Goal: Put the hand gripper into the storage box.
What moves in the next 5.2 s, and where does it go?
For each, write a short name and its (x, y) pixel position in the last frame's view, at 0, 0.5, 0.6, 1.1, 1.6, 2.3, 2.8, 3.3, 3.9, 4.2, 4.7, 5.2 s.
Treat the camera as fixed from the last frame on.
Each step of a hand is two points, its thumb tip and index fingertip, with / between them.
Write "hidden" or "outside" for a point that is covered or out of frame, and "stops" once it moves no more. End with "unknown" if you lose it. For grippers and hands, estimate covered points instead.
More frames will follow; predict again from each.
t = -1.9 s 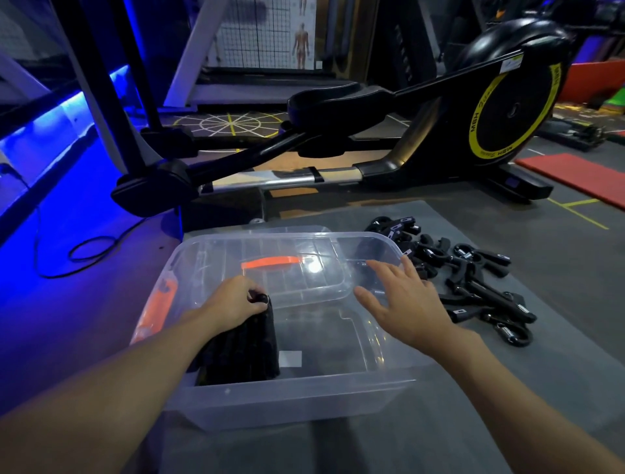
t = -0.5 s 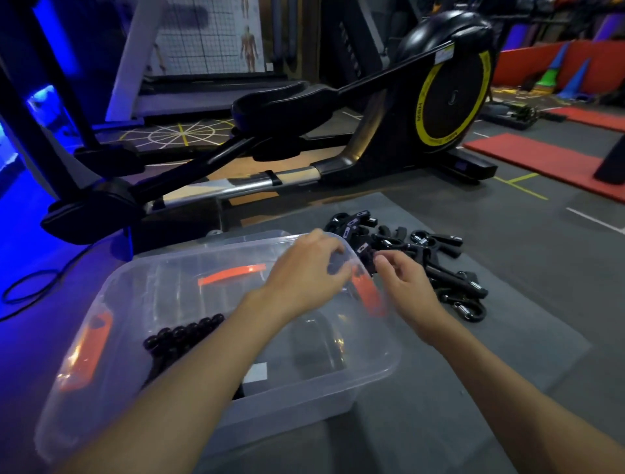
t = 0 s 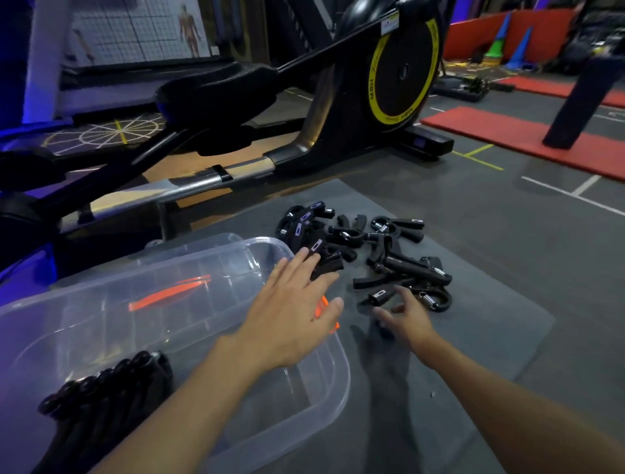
black hand gripper: (385, 287) (375, 291) (371, 297) (387, 278) (280, 294) (196, 316) (173, 381) (175, 394) (175, 370) stops
black hand gripper: (415, 269) (415, 269) (415, 269) (415, 269) (415, 269) (415, 269) (415, 269) (415, 269) (415, 269) (415, 269) (410, 273) (396, 283)
left hand: (339, 295)/(337, 267) (336, 296)/(340, 269) (336, 297)/(340, 270) (323, 281)/(328, 272) (253, 256)/(252, 232) (167, 288)/(161, 280) (176, 348)/(168, 344) (163, 362)/(161, 352) (199, 295)/(202, 282) (300, 254)/(295, 246) (332, 270)/(328, 277) (331, 270)/(328, 277)
right hand: (371, 311)/(385, 292) (364, 307)/(370, 297) (362, 316)/(368, 304) (370, 297)/(373, 284) (302, 379)/(290, 330) (239, 332)/(238, 314) (243, 330)/(252, 287) (239, 332)/(251, 294) (255, 311)/(258, 288) (343, 271)/(343, 269) (386, 276)/(415, 262) (366, 288)/(394, 263)

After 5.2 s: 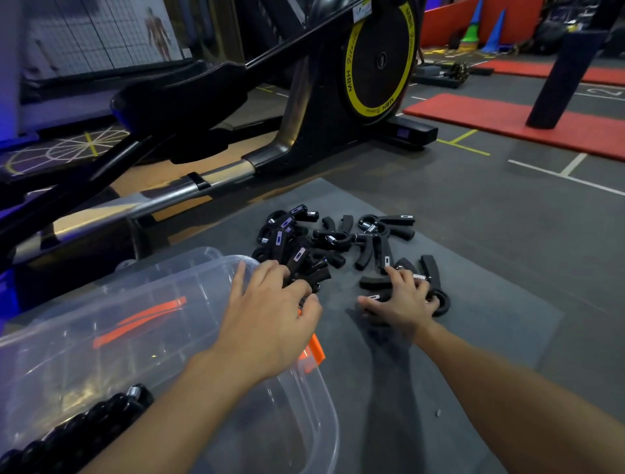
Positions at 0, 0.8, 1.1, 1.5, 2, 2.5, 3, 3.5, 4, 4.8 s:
black hand gripper: (389, 287) (375, 296) (366, 306) (366, 309) (375, 280) (186, 351) (100, 431) (137, 448) (151, 448) (165, 457)
left hand: (309, 292)/(310, 296) (308, 292)/(311, 295) (309, 293)/(310, 296) (307, 293)/(310, 297) (298, 264)/(310, 266) (170, 276)/(179, 233) (103, 352)/(100, 353) (147, 390)/(132, 402) (149, 401)/(136, 398) (144, 377)/(152, 366)
right hand: (357, 297)/(386, 267) (345, 308)/(394, 286) (334, 320)/(385, 300) (336, 322)/(390, 291) (340, 310)/(396, 251) outside/(231, 247) (168, 386)/(214, 284) (218, 361)/(242, 282) (224, 355)/(244, 281) (228, 347)/(247, 282)

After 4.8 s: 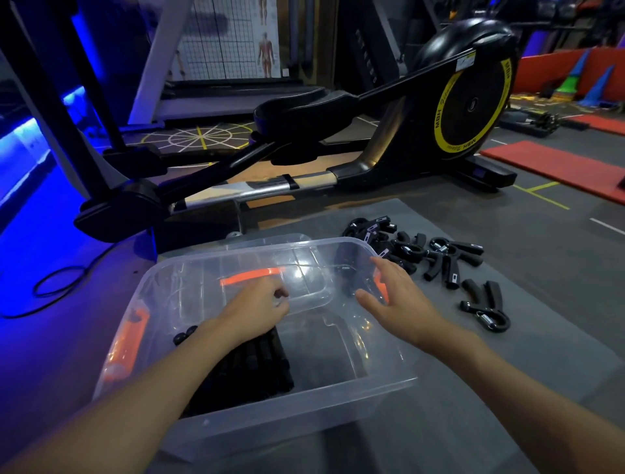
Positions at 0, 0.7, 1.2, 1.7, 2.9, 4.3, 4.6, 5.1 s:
black hand gripper: hidden hidden hidden hidden (431, 298) (459, 271) (409, 270) (302, 320)
left hand: (286, 301)/(288, 297) (377, 230)/(366, 223) (371, 239)/(353, 234) (372, 238)/(354, 238) (420, 284)/(404, 262) (434, 291)/(439, 262) (384, 257)/(387, 237) (294, 299)/(298, 294)
right hand: (357, 290)/(370, 254) (398, 250)/(403, 242) (340, 252)/(344, 235) (353, 267)/(351, 258) (414, 311)/(417, 298) (441, 292)/(445, 279) (401, 259)/(405, 275) (351, 286)/(359, 254)

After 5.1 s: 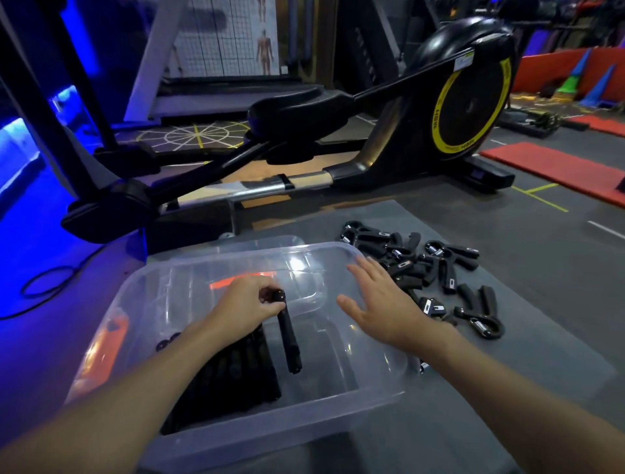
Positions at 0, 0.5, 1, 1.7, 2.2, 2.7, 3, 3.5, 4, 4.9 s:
black hand gripper: (287, 330) (277, 356) (285, 371) stops
black hand gripper: (430, 308) (430, 308) (430, 308) (430, 308) (435, 351) (432, 350) (469, 322) (409, 300) (350, 279) (315, 322)
left hand: (282, 307)/(285, 302) (271, 330)/(270, 327) (276, 317)/(272, 303) (400, 314)/(387, 284) (400, 316)/(390, 286) (401, 316)/(390, 287) (400, 294)/(395, 279) (390, 266)/(389, 256) (319, 252)/(318, 247) (321, 284)/(319, 271)
right hand: (339, 294)/(349, 261) (338, 296)/(347, 262) (339, 294)/(347, 264) (429, 349)/(446, 315) (425, 345)/(445, 316) (420, 349)/(431, 348) (446, 322)/(451, 310) (393, 292)/(386, 264) (371, 270)/(373, 254) (354, 287)/(351, 263)

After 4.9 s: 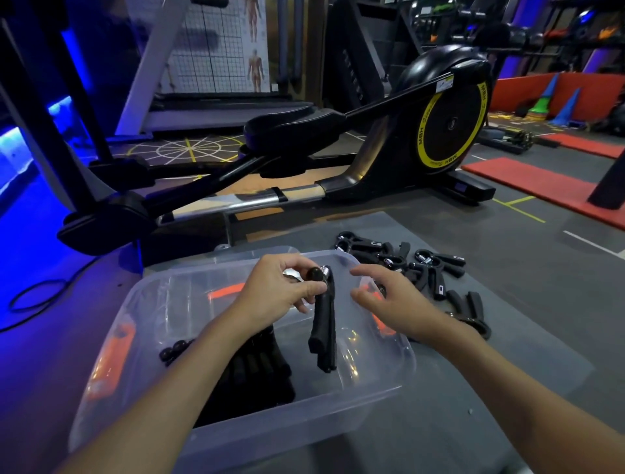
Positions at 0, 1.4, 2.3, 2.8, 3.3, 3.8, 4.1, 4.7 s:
black hand gripper: (323, 318) (302, 370) stops
black hand gripper: hidden hidden (415, 341) (410, 337) (416, 331) (389, 259) (355, 256) (313, 339)
left hand: (323, 288)/(321, 275) (300, 304)/(295, 296) (396, 318)/(383, 281) (397, 318)/(382, 282) (393, 317)/(384, 284) (371, 275)/(369, 251) (342, 258)/(341, 238) (305, 314)/(302, 311)
right hand: (352, 290)/(349, 269) (350, 295)/(347, 285) (420, 359)/(429, 328) (417, 363)/(431, 317) (426, 353)/(442, 328) (394, 288)/(410, 261) (363, 275)/(368, 268) (352, 292)/(354, 272)

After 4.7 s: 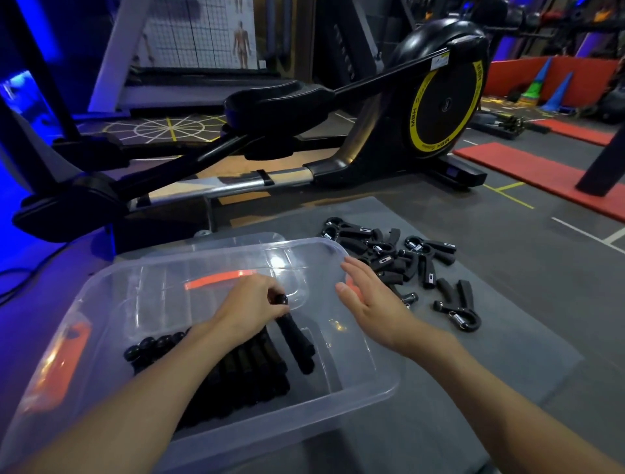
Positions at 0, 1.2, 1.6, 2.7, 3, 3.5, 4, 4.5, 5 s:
black hand gripper: (294, 335) (294, 364) stops
black hand gripper: hidden hidden (382, 286) (374, 286) (373, 286) (388, 284) (380, 212) (317, 278) (306, 331)
left hand: (286, 307)/(283, 304) (367, 276)/(360, 256) (381, 288)/(357, 268) (376, 288)/(360, 270) (375, 288)/(360, 269) (378, 287)/(360, 270) (371, 232)/(373, 197) (313, 241)/(312, 232) (300, 304)/(299, 301)
right hand: (337, 285)/(340, 262) (380, 273)/(372, 283) (386, 281)/(395, 278) (378, 309)/(380, 270) (370, 309)/(371, 268) (381, 291)/(399, 286) (379, 205)/(368, 212) (344, 244)/(338, 265) (335, 287)/(341, 281)

